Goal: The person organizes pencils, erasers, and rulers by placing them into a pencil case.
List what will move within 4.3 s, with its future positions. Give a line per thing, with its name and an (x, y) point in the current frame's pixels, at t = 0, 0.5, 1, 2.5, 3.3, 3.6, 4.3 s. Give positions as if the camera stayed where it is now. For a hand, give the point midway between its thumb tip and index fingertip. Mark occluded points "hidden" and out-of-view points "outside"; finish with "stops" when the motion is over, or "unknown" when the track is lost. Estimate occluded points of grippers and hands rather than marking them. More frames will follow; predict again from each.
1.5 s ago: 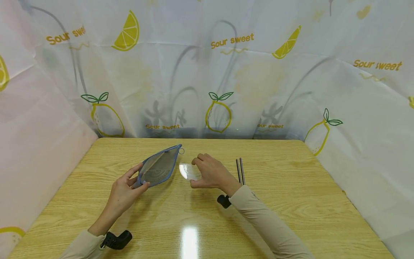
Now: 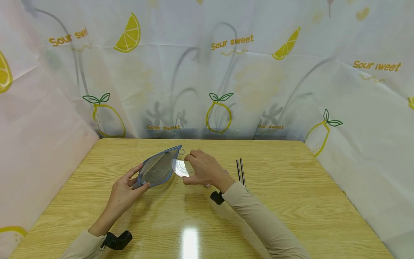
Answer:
clear plastic protractor: (181, 168) (177, 168) (176, 167) (165, 169) (161, 171) (160, 171) (157, 172)
right hand: (180, 170) (177, 169) (174, 170) (164, 172) (159, 175) (158, 175) (155, 175)

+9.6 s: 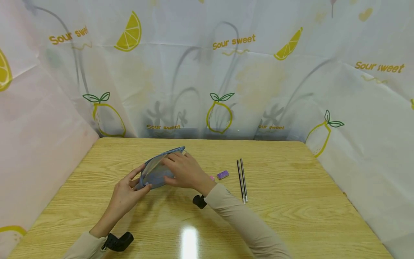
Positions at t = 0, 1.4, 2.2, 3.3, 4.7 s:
right hand: (158, 171) (172, 165) (187, 162) (202, 167) (206, 180)

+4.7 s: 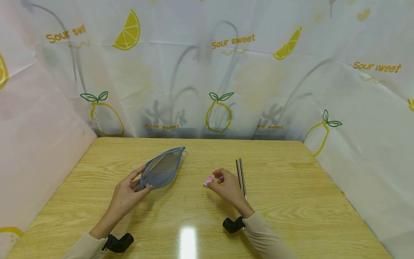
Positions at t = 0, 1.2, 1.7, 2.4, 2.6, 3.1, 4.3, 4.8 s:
pink eraser: (208, 181) (208, 181) (208, 181) (208, 182) (208, 182) (208, 181) (205, 174) (203, 173)
right hand: (206, 180) (204, 183) (205, 183) (205, 184) (204, 184) (203, 184) (201, 176) (199, 175)

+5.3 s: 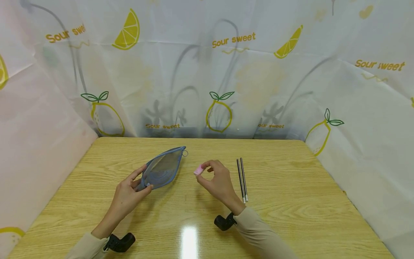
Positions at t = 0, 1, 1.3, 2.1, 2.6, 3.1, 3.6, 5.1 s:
pink eraser: (199, 170) (190, 169) (189, 169) (179, 168) (173, 168) (169, 169) (165, 171) (159, 175)
right hand: (195, 173) (187, 171) (185, 171) (175, 171) (170, 171) (165, 172) (162, 173) (156, 177)

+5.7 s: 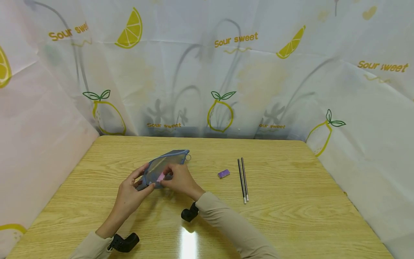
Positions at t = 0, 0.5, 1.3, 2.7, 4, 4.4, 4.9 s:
right hand: (157, 180) (158, 182) (160, 180) (162, 175) (170, 172) (173, 171) (177, 169)

